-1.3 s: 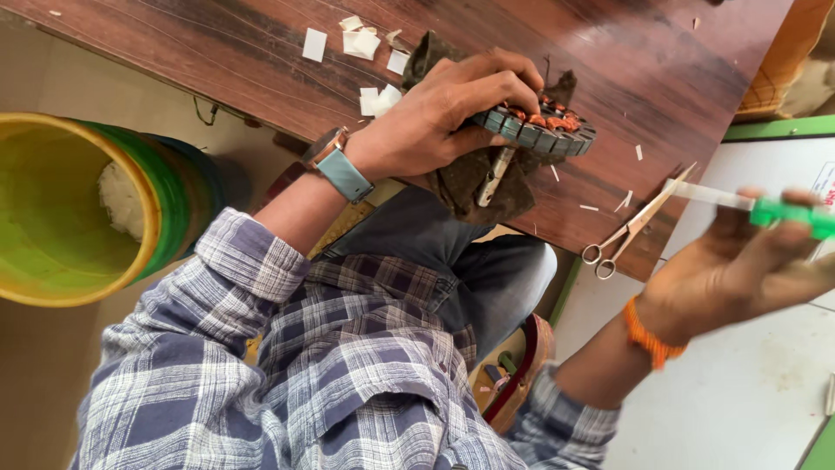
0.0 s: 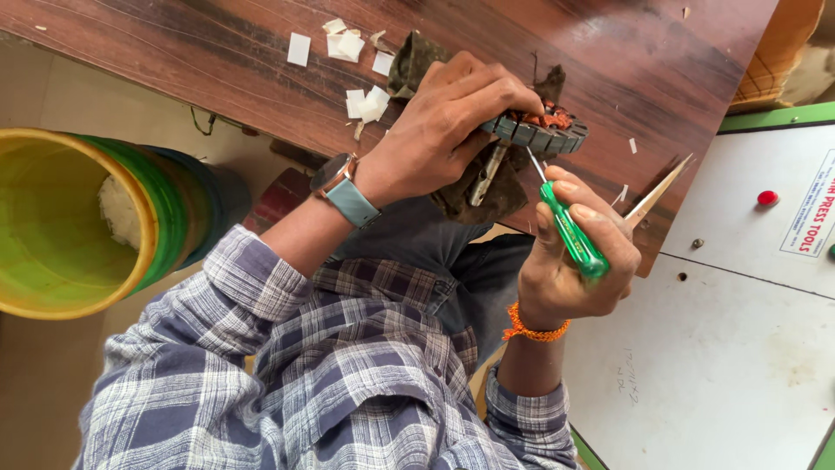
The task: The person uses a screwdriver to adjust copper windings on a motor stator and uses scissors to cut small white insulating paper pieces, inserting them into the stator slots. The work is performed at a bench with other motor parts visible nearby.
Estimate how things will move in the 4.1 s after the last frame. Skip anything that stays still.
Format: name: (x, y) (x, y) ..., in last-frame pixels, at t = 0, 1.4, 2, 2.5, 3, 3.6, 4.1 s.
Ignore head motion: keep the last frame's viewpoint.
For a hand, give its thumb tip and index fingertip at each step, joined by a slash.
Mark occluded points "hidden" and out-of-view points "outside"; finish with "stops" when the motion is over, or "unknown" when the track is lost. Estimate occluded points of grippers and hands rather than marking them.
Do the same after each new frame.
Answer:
motor stator with copper windings: (532, 131) (524, 124) (524, 125) (523, 125) (526, 128) (520, 125) (509, 124)
green-handled screwdriver: (561, 215) (589, 178) (593, 212) (571, 194) (592, 182) (612, 230) (567, 217)
left hand: (493, 130)/(537, 106) (479, 132)/(526, 109) (476, 132)/(526, 107) (476, 130)/(524, 108) (483, 132)/(532, 114) (474, 140)/(526, 111) (448, 131)/(505, 105)
right hand: (540, 206)/(586, 211) (592, 180)/(625, 168) (587, 213)/(634, 210) (565, 188)/(606, 185) (599, 181)/(619, 166) (605, 235)/(647, 230) (548, 216)/(589, 213)

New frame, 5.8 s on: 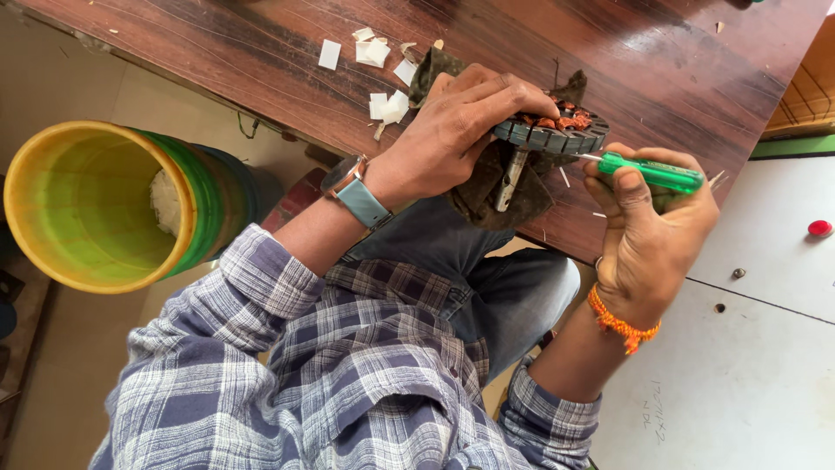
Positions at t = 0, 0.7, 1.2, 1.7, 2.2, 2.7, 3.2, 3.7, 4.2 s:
motor stator with copper windings: (548, 131) (554, 135) (550, 132) (553, 139) (554, 157) (553, 163) (566, 170) (566, 151) (564, 154)
green-handled screwdriver: (629, 167) (613, 211) (586, 225) (653, 75) (627, 55) stops
left hand: (495, 127)/(553, 109) (511, 140)/(562, 112) (501, 134)/(558, 111) (493, 148)/(560, 121) (507, 170)/(562, 136) (515, 165)/(569, 128) (534, 164)/(587, 142) (515, 155)/(583, 128) (544, 163)/(577, 135)
right hand: (629, 166)/(644, 154) (599, 195)/(623, 193) (583, 224)/(606, 210) (666, 66)/(678, 72) (546, 179)/(579, 115) (543, 173)/(572, 124) (546, 167)/(592, 148) (543, 166)/(606, 129) (554, 202)/(577, 178)

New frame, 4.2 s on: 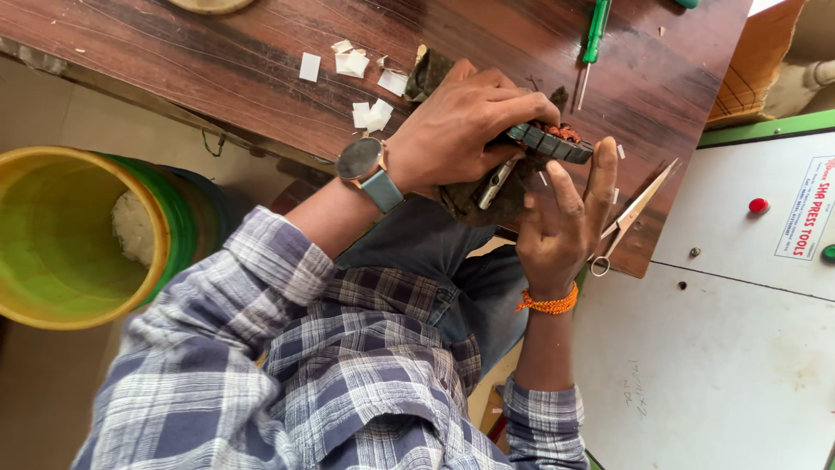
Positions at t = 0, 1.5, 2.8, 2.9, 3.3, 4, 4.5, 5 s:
motor stator with copper windings: (541, 141) (545, 134) (535, 119) (535, 117) (538, 125) (541, 131) (543, 146) (571, 155)
green-handled screwdriver: (591, 47) (591, 47) (591, 47) (606, 46) (632, 216) (574, 203) (552, 206) (573, 224)
left hand: (522, 151)/(554, 121) (525, 144)/(569, 111) (523, 132)/(549, 93) (523, 133)/(549, 92) (524, 135)/(549, 102) (531, 142)/(553, 108) (531, 156)/(557, 126) (543, 159)/(568, 137)
right hand: (534, 189)/(555, 163) (568, 169)/(561, 160) (607, 72)/(588, 54) (614, 68)/(609, 54) (661, 194)/(640, 187) (552, 195)/(574, 175) (546, 213)/(560, 186) (564, 228)/(585, 188)

